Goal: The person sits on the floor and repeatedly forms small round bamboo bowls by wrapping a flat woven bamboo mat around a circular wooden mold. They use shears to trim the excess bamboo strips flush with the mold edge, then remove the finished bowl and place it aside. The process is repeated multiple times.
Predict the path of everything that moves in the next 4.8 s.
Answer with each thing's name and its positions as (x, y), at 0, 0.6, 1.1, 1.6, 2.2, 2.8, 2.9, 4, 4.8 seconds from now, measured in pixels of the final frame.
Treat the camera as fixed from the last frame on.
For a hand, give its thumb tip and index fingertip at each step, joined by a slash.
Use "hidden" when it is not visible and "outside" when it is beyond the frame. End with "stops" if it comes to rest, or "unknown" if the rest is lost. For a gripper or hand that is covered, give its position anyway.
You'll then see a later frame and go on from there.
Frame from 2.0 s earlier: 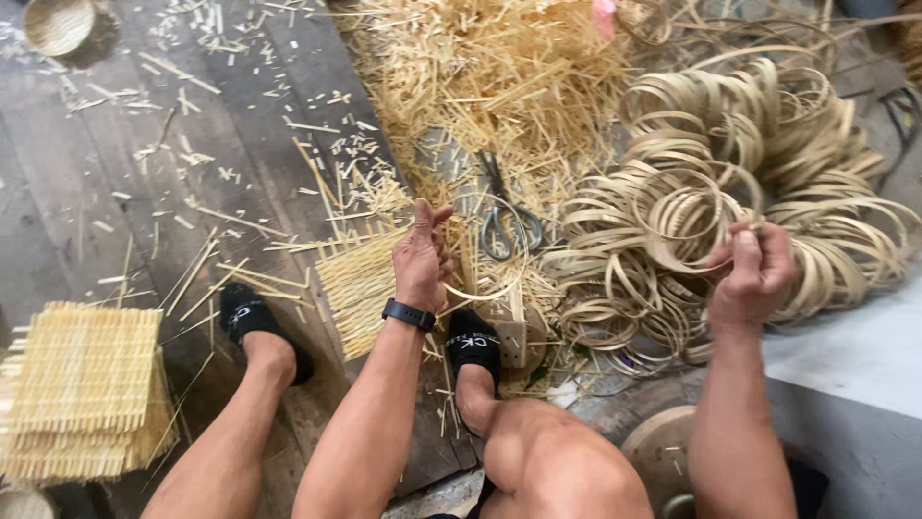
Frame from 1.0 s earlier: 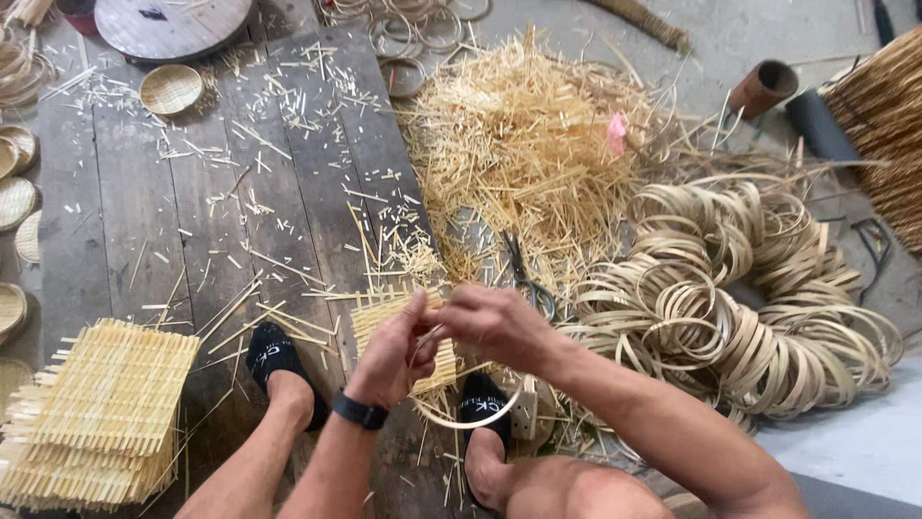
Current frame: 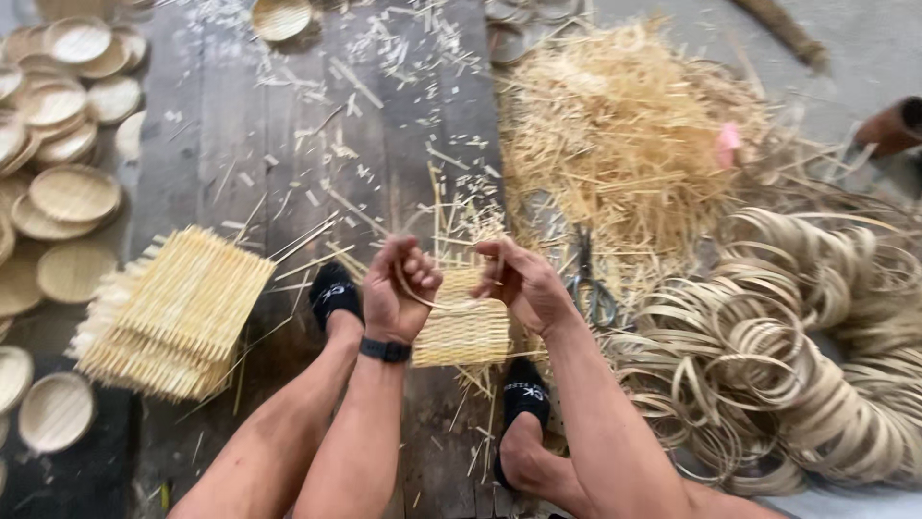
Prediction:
thin bamboo ring: (449, 271) (466, 304) (461, 322) (455, 321) (463, 328) (465, 330) (466, 333) (462, 332) (459, 324)
left hand: (391, 238)/(415, 243) (427, 258)/(425, 279) (428, 316)/(424, 312) (422, 314)/(418, 307) (429, 322)/(423, 313) (467, 304)/(467, 292) (469, 297)/(468, 290) (462, 293)/(459, 292) (459, 306)/(450, 286)
right hand: (511, 235)/(482, 247) (500, 257)/(491, 282) (493, 312)/(497, 309) (487, 313)/(490, 309) (494, 319)/(499, 313) (463, 356)/(460, 377) (461, 358)/(455, 373) (510, 307)/(508, 314) (634, 275)/(642, 278)

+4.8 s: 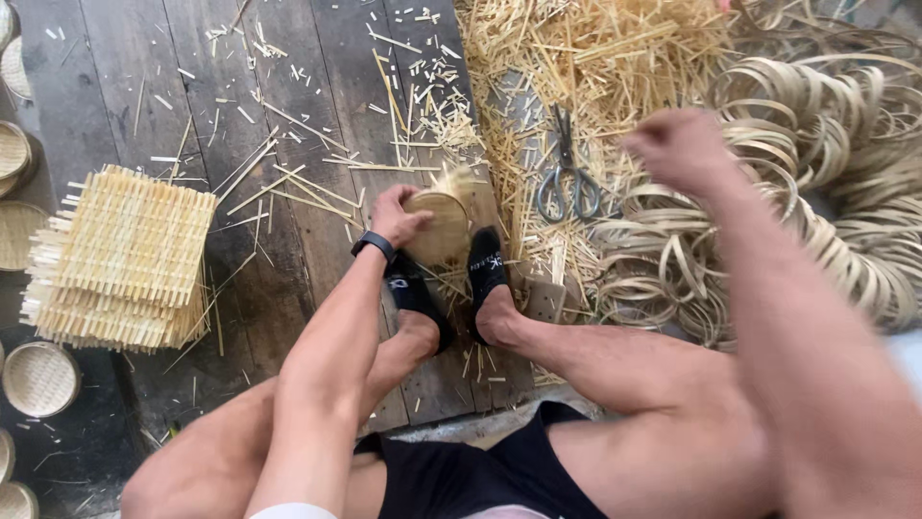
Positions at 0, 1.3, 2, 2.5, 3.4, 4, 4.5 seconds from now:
woven bamboo mat: (438, 228) (449, 190) (462, 203) (446, 196) (455, 197) (461, 211) (463, 216)
thin bamboo ring: (436, 229) (442, 216) (461, 225) stops
round wooden mold: hidden (440, 221) (462, 223) (457, 223) (454, 226) (463, 230) (463, 233)
metal shears: (566, 170) (532, 221) (526, 226) (524, 223) (525, 224) (520, 219) (514, 221)
left hand: (434, 210)/(421, 189) (457, 240)/(429, 198) (460, 244)/(453, 200) (471, 236)/(449, 202) (464, 248)/(472, 216) (478, 250)/(454, 205) (458, 255)/(471, 214)
right hand: (620, 142)/(630, 145) (534, 238)/(556, 231) (550, 225)/(558, 219) (551, 221)/(561, 221) (545, 226)/(556, 224) (531, 232)/(550, 213) (536, 224)/(549, 223)

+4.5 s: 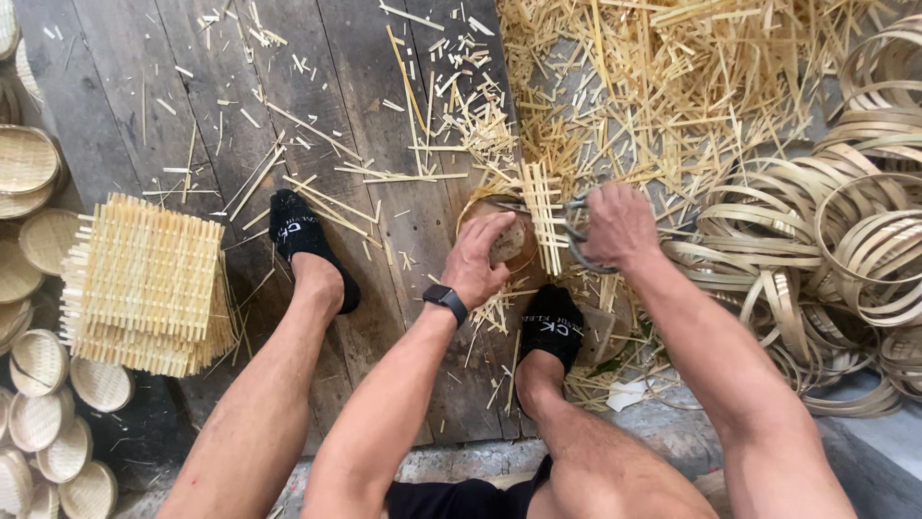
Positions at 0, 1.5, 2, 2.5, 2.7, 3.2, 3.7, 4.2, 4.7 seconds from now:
woven bamboo mat: (497, 231) (495, 244) (500, 258) (496, 251) (494, 242) (498, 220) (438, 216) hidden hidden
thin bamboo ring: (496, 235) (495, 244) (500, 258) (496, 251) (494, 242) (498, 220) (438, 216) hidden hidden
round wooden mold: (500, 239) (493, 248) (495, 257) (495, 251) (494, 242) (498, 239) (533, 241) (476, 226) (465, 239)
metal shears: (565, 216) (613, 164) stops
left hand: (493, 264)/(510, 218) (472, 208)/(469, 203) (473, 219)/(475, 217) (477, 270)/(482, 264) (470, 255)/(471, 243) (474, 211)/(480, 204) (391, 182)/(407, 189) (453, 206)/(460, 206) (221, 243)/(192, 231)
right hand: (592, 219)/(609, 218) (567, 221)/(584, 199) (528, 241)/(531, 240) (525, 251)/(531, 255) (532, 243)/(537, 237) (501, 229)/(516, 219) (555, 222)/(542, 211) (506, 213)/(490, 211) (493, 235)/(491, 226)

